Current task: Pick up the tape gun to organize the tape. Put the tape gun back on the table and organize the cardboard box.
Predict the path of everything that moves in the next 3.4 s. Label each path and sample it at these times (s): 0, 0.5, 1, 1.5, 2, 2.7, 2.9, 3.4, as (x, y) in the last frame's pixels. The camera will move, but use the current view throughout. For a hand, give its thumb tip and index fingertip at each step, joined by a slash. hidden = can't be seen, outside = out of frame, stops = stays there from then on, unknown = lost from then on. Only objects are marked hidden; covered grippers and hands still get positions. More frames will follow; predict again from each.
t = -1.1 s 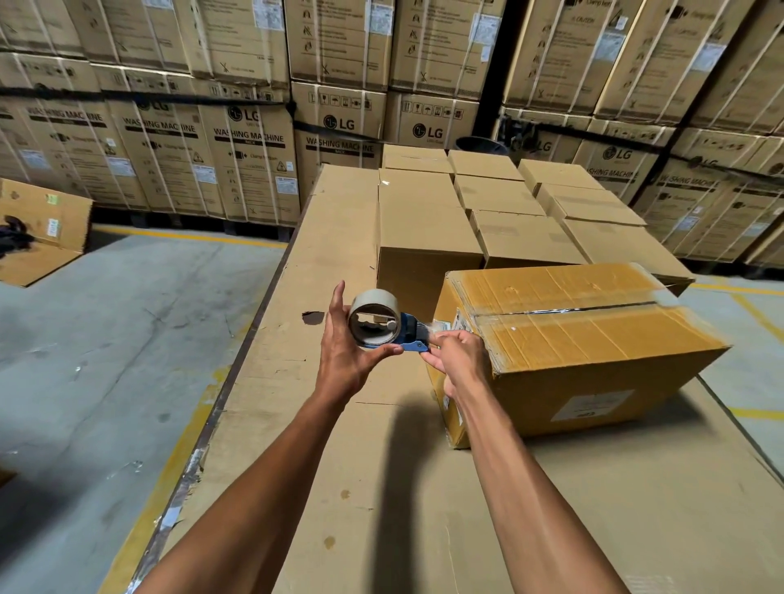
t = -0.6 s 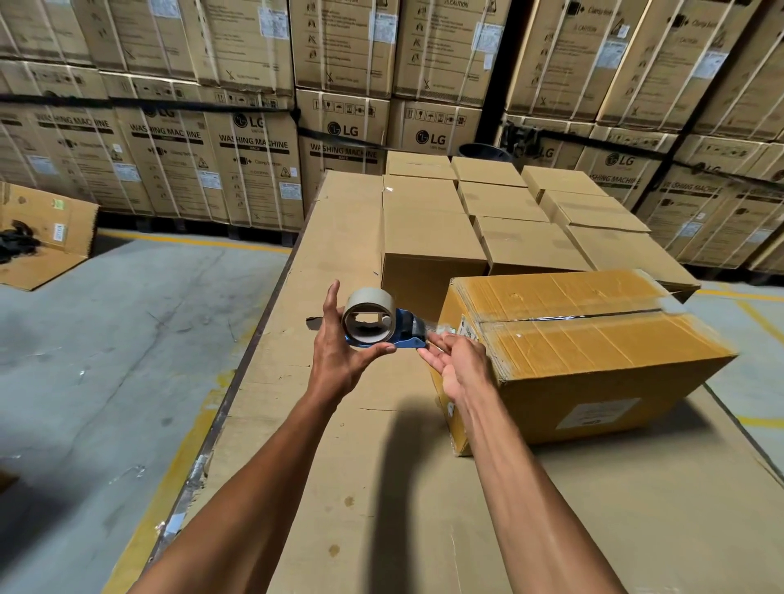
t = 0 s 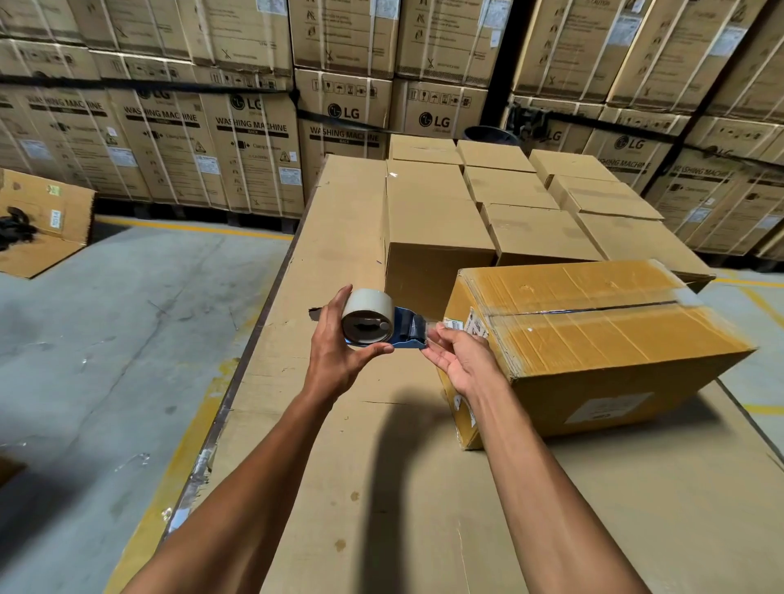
blue tape gun with tape roll: (380, 321) (367, 352) (363, 376) (369, 379) (373, 386) stops
yellow-brown taped cardboard box with labels: (590, 345) (590, 345) (590, 345) (590, 345) (590, 345) (566, 343) (557, 342) (538, 323)
left hand: (394, 348)/(351, 288) (361, 363)/(344, 321) (345, 384)/(346, 354) (363, 385)/(356, 352) (360, 370)/(365, 353) (549, 380)/(538, 346) (529, 373)/(530, 343) (500, 329)/(496, 308)
right hand: (435, 333)/(434, 331) (420, 362)/(418, 358) (405, 380)/(401, 378) (420, 368)/(409, 382) (424, 348)/(418, 359) (582, 388)/(595, 337) (595, 375)/(627, 335) (587, 352)/(595, 313)

